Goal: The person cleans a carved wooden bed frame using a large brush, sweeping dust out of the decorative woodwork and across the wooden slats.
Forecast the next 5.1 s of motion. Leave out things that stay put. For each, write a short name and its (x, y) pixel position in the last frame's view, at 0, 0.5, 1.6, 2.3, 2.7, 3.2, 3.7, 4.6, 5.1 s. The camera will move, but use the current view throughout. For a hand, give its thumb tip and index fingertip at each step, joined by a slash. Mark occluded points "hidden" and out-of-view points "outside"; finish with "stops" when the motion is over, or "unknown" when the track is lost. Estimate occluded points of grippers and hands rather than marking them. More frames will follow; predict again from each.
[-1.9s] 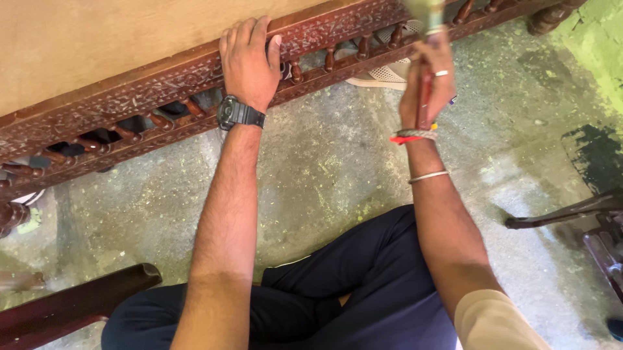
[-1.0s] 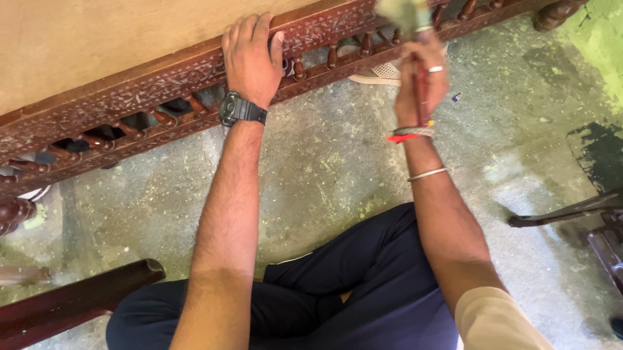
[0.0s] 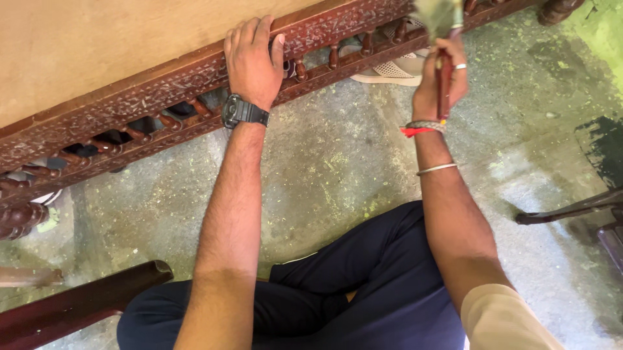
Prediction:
wide paintbrush with red-brown handle: (447, 49) (331, 88) (341, 82) (331, 96) (380, 62) (406, 54) (443, 46) (333, 86) (337, 83)
right hand: (433, 47)/(440, 41) (328, 102)/(325, 94) (331, 94)/(332, 85) (324, 107)/(322, 99) (368, 68)/(373, 61) (394, 56)/(400, 50) (422, 46)/(433, 36) (323, 106)/(322, 93) (329, 100)/(329, 89)

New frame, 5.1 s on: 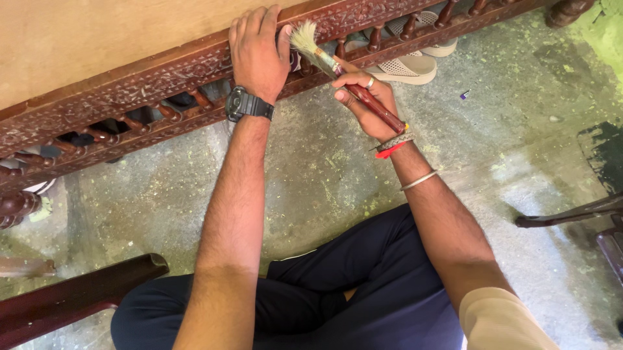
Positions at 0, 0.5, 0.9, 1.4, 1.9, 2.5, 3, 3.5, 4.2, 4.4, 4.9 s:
wide paintbrush with red-brown handle: (344, 79) (339, 89) (378, 58) (401, 51) (446, 48) (340, 83) (423, 44) (391, 56) (387, 55) (437, 45) (386, 57)
right hand: (335, 96)/(335, 85) (330, 104)/(328, 93) (366, 69)/(369, 58) (386, 57)/(392, 48) (428, 47)/(434, 40) (333, 98)/(331, 88) (410, 49)/(415, 40) (374, 60)/(376, 53) (378, 62)/(380, 54) (421, 45)/(425, 38) (370, 66)/(373, 58)

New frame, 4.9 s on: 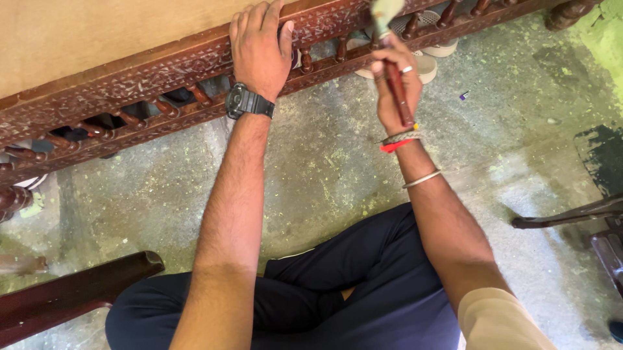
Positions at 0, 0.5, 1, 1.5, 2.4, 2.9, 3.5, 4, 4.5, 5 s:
wide paintbrush with red-brown handle: (389, 56) (346, 75) (450, 45) (379, 61) (452, 44) (384, 58) (409, 47) (419, 46) (358, 74) (358, 75)
right hand: (374, 65)/(377, 57) (339, 90)/(337, 81) (435, 46)/(439, 38) (364, 70)/(365, 62) (439, 42)/(445, 32) (372, 67)/(372, 59) (398, 56)/(401, 47) (408, 54)/(410, 46) (348, 85)/(348, 76) (348, 88)/(352, 79)

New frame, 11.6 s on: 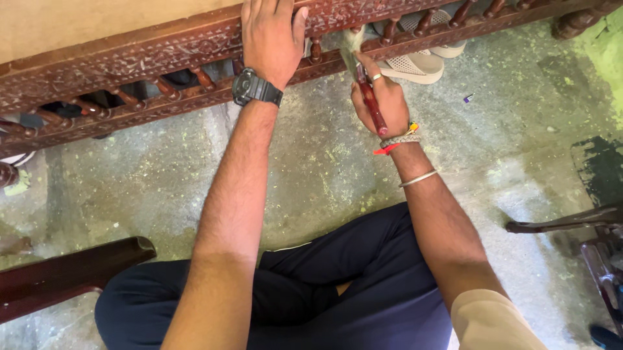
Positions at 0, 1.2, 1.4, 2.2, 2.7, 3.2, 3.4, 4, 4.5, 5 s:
wide paintbrush with red-brown handle: (362, 77) (428, 66) (411, 64) (418, 69) (436, 66) (455, 55) (458, 53) (439, 64) stops
right hand: (358, 84)/(366, 53) (420, 64)/(446, 38) (402, 66)/(418, 42) (409, 66)/(428, 38) (428, 58)/(457, 35) (441, 51)/(482, 35) (444, 49)/(484, 32) (452, 57)/(451, 40) (446, 60)/(437, 39) (447, 53)/(453, 37)

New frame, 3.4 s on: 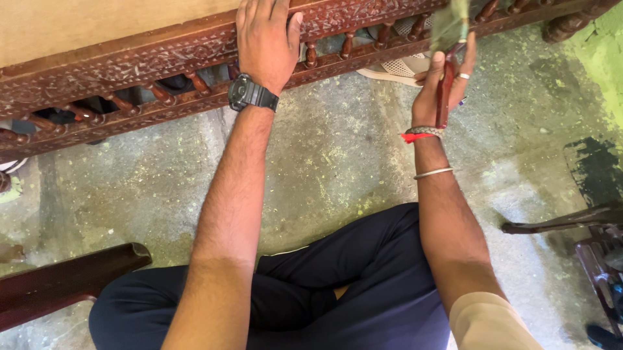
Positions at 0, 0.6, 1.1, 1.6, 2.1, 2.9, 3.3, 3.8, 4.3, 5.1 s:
wide paintbrush with red-brown handle: (451, 56) (432, 67) (426, 67) (428, 65) (453, 66) (445, 66) (427, 67) (423, 69) (421, 69) (361, 83)
right hand: (436, 52)/(475, 35) (445, 60)/(444, 43) (439, 63)/(430, 43) (439, 56)/(446, 41) (473, 61)/(478, 50) (462, 68)/(462, 50) (447, 69)/(447, 50) (440, 72)/(443, 51) (437, 73)/(439, 52) (374, 86)/(375, 61)

